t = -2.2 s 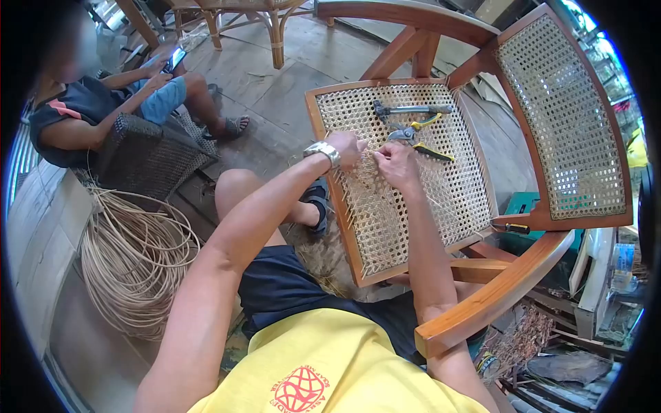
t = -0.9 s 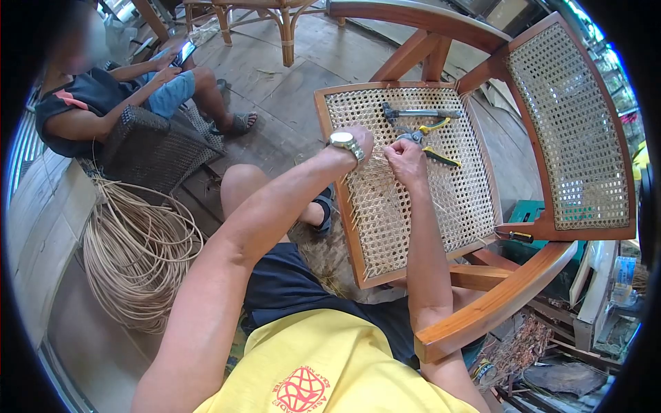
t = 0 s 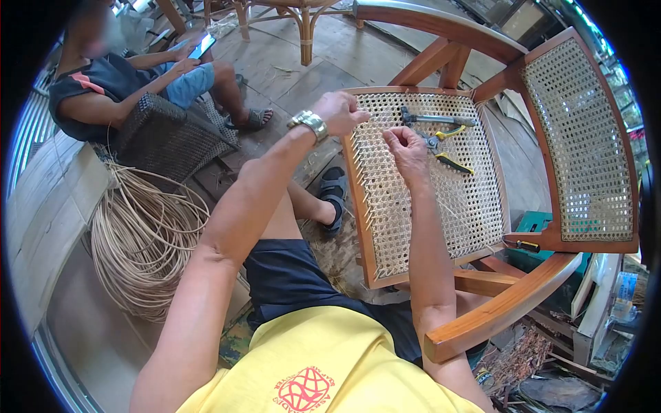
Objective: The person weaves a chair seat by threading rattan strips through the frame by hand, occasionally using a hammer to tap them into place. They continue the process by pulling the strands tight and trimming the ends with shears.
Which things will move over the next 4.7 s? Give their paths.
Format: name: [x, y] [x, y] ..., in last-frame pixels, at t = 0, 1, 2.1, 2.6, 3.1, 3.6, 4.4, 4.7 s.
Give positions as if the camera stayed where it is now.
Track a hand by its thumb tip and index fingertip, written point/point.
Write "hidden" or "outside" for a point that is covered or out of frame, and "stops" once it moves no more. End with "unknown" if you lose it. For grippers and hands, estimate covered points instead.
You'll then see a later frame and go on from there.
thin rattan strip: [377, 124] [375, 149] [378, 141] [369, 143] [365, 120] [367, 132] [362, 136] [342, 122]
left hand: [371, 119]/[351, 122] [378, 149]/[358, 152] [361, 139]/[356, 137] [368, 143]/[346, 143] [360, 113]/[342, 116] [352, 131]/[343, 131] [363, 134]/[347, 142] [324, 104]/[307, 100]
right hand: [383, 134]/[384, 136] [380, 152]/[384, 152] [386, 140]/[390, 143] [377, 147]/[376, 146] [372, 126]/[370, 124] [378, 135]/[381, 137] [367, 138]/[367, 138] [364, 147]/[376, 126]

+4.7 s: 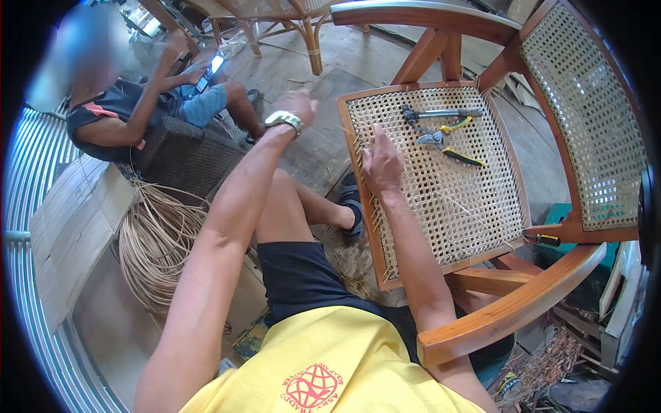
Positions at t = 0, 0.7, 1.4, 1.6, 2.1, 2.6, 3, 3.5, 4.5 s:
yellow-handled shears: [445, 141] [445, 141] [445, 141] [445, 141] [445, 141] [445, 141] [445, 141] [438, 149] [354, 152]
thin rattan strip: [344, 127] [357, 136] [350, 133] [348, 133] [355, 135] [351, 134] [348, 134] stops
left hand: [324, 111]/[308, 110] [348, 126]/[343, 129] [343, 124]/[339, 130] [340, 124]/[341, 125] [345, 130]/[345, 133] [344, 128]/[342, 133] [341, 126]/[339, 131] stops
right hand: [366, 150]/[375, 127] [381, 233]/[392, 211] [323, 211]/[334, 186] [270, 174]/[278, 148] [367, 108]/[377, 99] [440, 179]/[440, 130] [452, 159]/[442, 113] [438, 163]/[438, 137] [342, 143]/[347, 154]

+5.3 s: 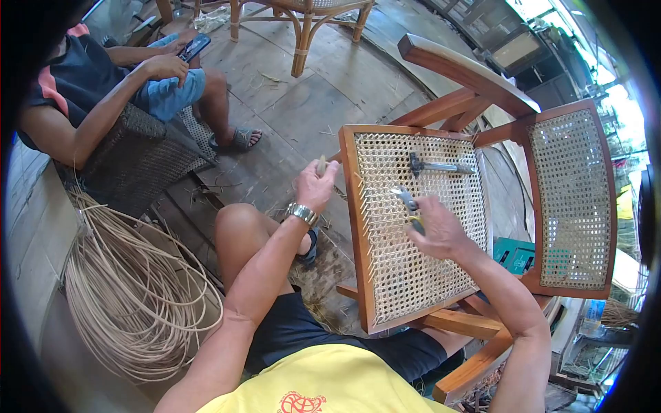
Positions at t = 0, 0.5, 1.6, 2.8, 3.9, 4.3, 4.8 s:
yellow-handled shears: [415, 215] [430, 237] stops
thin rattan strip: [351, 172] [364, 179] [362, 207] [362, 176] stops
small slim metal weaving tool: [321, 167] hidden hidden hidden [333, 170] stops
left hand: [333, 165]/[328, 170] [355, 180]/[355, 174] [362, 200]/[361, 197] [359, 174]/[354, 178] [345, 171]/[341, 168] [345, 175]/[340, 174] [347, 178]/[340, 179]
right hand: [407, 233]/[419, 216] [387, 187]/[384, 176] [366, 184]/[371, 181] [365, 180]/[364, 180] stops

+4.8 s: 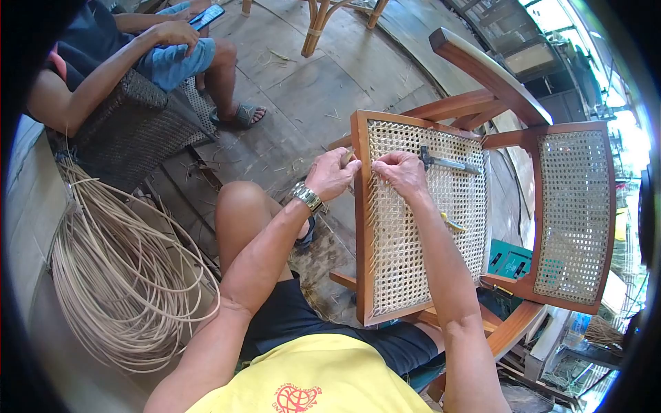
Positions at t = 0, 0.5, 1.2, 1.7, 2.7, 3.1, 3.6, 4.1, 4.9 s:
small slim metal weaving tool: [346, 159] [347, 161] [348, 162] [350, 165] [336, 151] [335, 150] [340, 154] [342, 157] [351, 161]
left hand: [358, 164]/[350, 165] [359, 166]/[351, 167] [362, 168]/[352, 169] [368, 173]/[359, 170] [359, 154]/[352, 162] [358, 151]/[351, 162] [361, 156]/[353, 167] [363, 160]/[356, 169] [374, 166]/[352, 161]
right hand: [375, 166]/[377, 166] [374, 161]/[380, 164] [375, 163]/[378, 162] [378, 173]/[374, 166] [383, 170]/[381, 167] [381, 171]/[378, 167] [380, 169]/[381, 168] [375, 170]/[378, 168] [437, 170]/[444, 154]

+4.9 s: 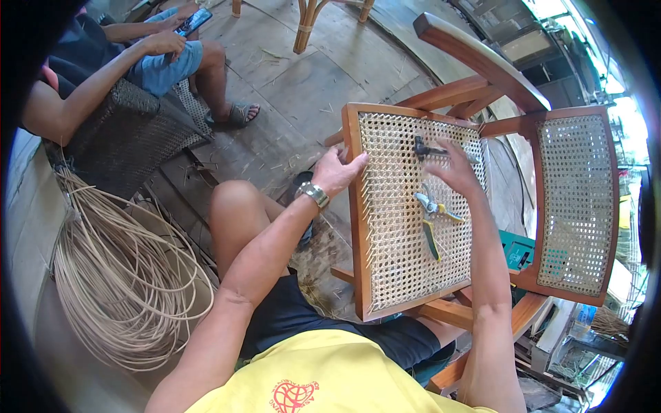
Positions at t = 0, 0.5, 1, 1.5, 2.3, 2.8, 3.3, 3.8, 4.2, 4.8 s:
small metal hammer: [436, 152] [420, 144] [394, 138] [395, 134] [393, 144] [391, 157] [392, 166] [391, 174] [395, 177] [427, 154]
left hand: [366, 159]/[345, 155] [366, 152]/[343, 152] [366, 152]/[344, 152] [367, 152]/[346, 151] [358, 145]/[343, 152] [358, 145]/[345, 153] [355, 144]/[345, 154] [355, 144]/[344, 153] [356, 144]/[344, 151] [372, 162]/[351, 153]
right hand: [432, 160]/[439, 144] [421, 161]/[421, 163] [398, 157]/[396, 139] [400, 151]/[396, 136] [400, 160]/[397, 141] [401, 168]/[397, 148] [400, 177]/[396, 158] [400, 187]/[395, 168] [403, 192]/[398, 173] [444, 177]/[442, 166]

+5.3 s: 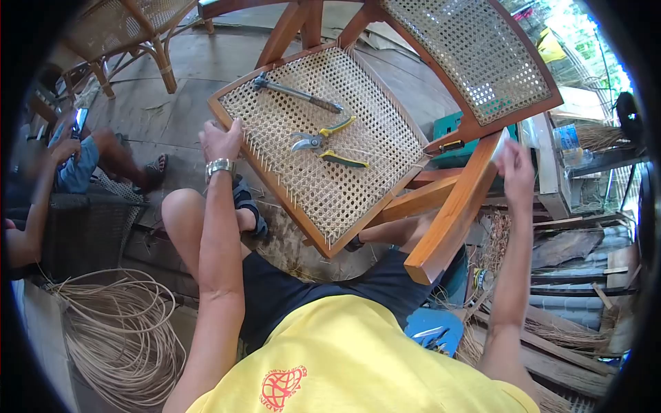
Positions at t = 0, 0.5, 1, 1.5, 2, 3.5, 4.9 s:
yellow-handled shears: [324, 144] [324, 144] [325, 144] [352, 107] [343, 84] stops
long thin rattan strip: [362, 165] [362, 165] [362, 165] [362, 165] [367, 164] [367, 172] [318, 157]
left hand: [239, 118]/[216, 124] [354, 154]/[342, 143] [350, 169]/[352, 161] [376, 121]/[382, 111] [369, 102]/[370, 99] [353, 142]/[337, 146] [233, 128]/[220, 132]
right hand: [505, 150]/[503, 141] [423, 259]/[422, 256] [390, 275]/[390, 272] [436, 228]/[436, 220] [437, 170]/[431, 166] [429, 170]/[436, 175] [424, 169]/[431, 172]

